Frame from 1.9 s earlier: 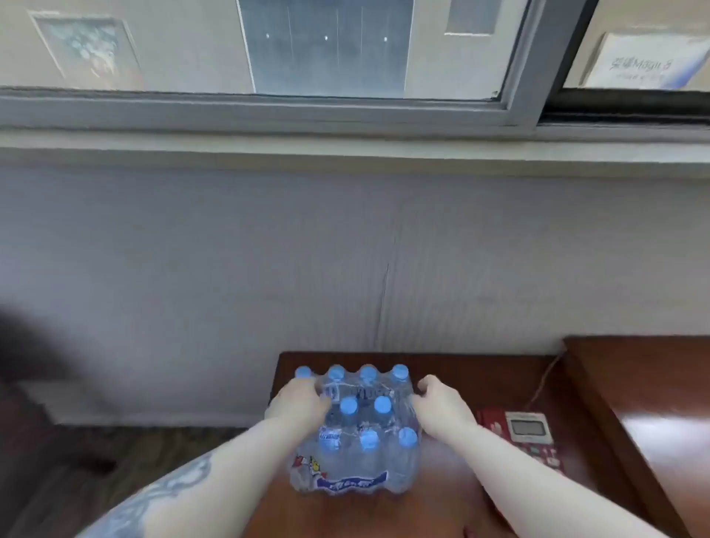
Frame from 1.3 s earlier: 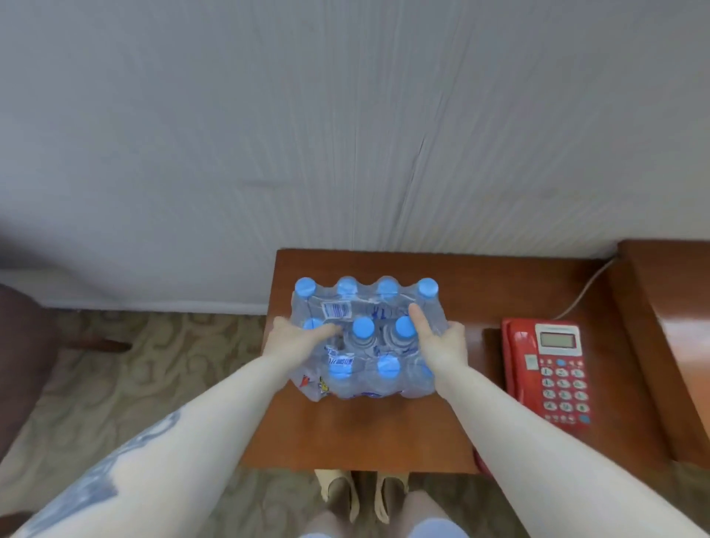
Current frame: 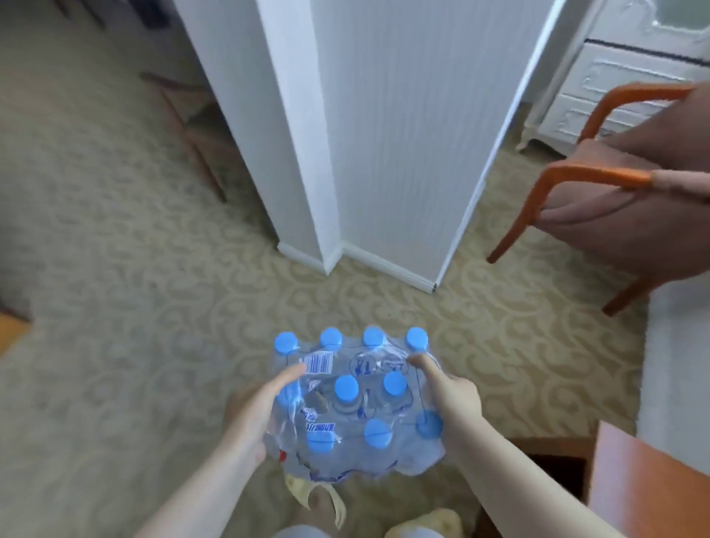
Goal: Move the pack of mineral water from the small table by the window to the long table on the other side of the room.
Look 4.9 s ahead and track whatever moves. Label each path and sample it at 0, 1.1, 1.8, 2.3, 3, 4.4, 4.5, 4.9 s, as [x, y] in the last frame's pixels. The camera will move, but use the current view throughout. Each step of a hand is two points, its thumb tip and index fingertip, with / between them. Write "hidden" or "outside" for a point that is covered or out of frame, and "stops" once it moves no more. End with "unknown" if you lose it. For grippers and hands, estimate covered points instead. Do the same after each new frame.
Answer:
shrink-wrapped pack of water bottles: [355, 405] [76, 193] [14, 91] [19, 39] outside outside outside outside
water bottle with blue cap: [347, 402] [55, 186] outside outside outside outside outside outside
water bottle with blue cap: [393, 398] [71, 157] [3, 56] [7, 6] outside outside outside outside
left hand: [320, 374]/[306, 375] outside/[10, 193] outside outside outside outside outside outside
right hand: [407, 357]/[426, 388] [71, 123]/[106, 148] [20, 39]/[37, 54] outside/[41, 13] outside outside outside outside

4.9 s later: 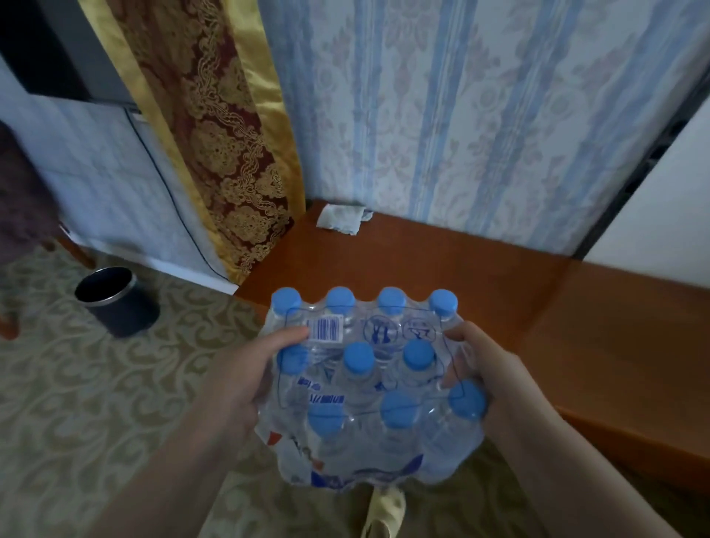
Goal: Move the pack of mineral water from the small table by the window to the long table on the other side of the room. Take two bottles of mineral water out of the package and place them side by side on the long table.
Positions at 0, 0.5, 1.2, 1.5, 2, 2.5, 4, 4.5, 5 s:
shrink-wrapped pack of water bottles: [372, 388] [361, 284] [343, 244] [342, 246] stops
water bottle with blue cap: [358, 376] [348, 237] [325, 197] [325, 198] [324, 200] [324, 206] [306, 109] [372, 95] [484, 179]
water bottle with blue cap: [416, 374] [385, 229] [351, 195] [349, 196] [349, 199] [351, 211] [340, 107] [418, 102] [535, 194]
left hand: [315, 337]/[314, 339] [319, 210]/[317, 227] [311, 179]/[309, 189] [309, 179]/[309, 198] [309, 171]/[301, 159] [339, 191]/[332, 180] [330, 62]/[308, 56] [409, 47]/[388, 44] [522, 141]/[501, 132]
right hand: [440, 338]/[449, 356] [407, 215]/[414, 234] [370, 184]/[380, 208] [370, 191]/[374, 217] [361, 178]/[375, 175] [340, 201]/[353, 189] [342, 59]/[360, 56] [432, 31]/[457, 33] [547, 146]/[568, 149]

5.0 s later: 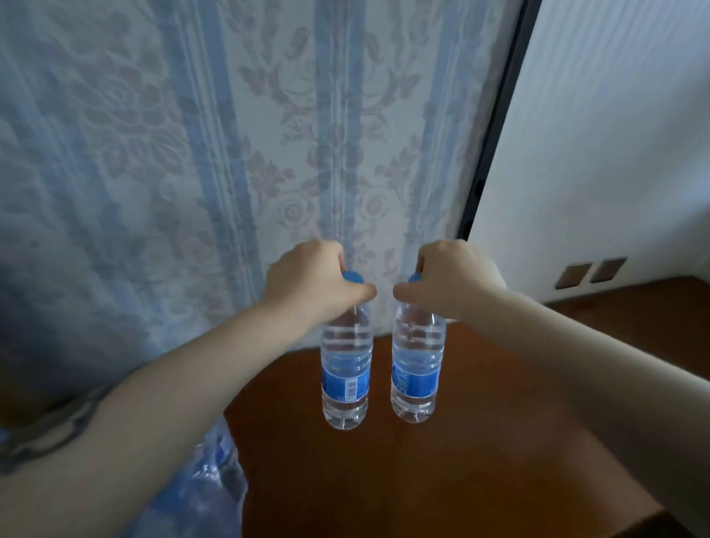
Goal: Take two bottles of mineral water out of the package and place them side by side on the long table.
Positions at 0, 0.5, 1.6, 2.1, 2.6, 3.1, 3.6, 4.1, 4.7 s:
water bottle with blue cap: [346, 358] [392, 325] [378, 305] [379, 305] [383, 304] stops
water bottle with blue cap: [417, 355] [435, 319] [410, 301] stops
left hand: [370, 288]/[339, 281] [398, 288]/[377, 287] [390, 277]/[370, 276] [392, 282]/[374, 278] [394, 286]/[376, 274] [393, 288]/[374, 282] [394, 292]/[372, 280] [395, 297]/[365, 279] [388, 282]/[376, 276]
right hand: [401, 286]/[425, 284] [417, 282]/[436, 277] [394, 274]/[418, 267] [401, 288]/[416, 279] [401, 287]/[413, 276] [402, 286]/[414, 278] [402, 285]/[411, 274] [406, 291]/[416, 275] [413, 270]/[411, 265]

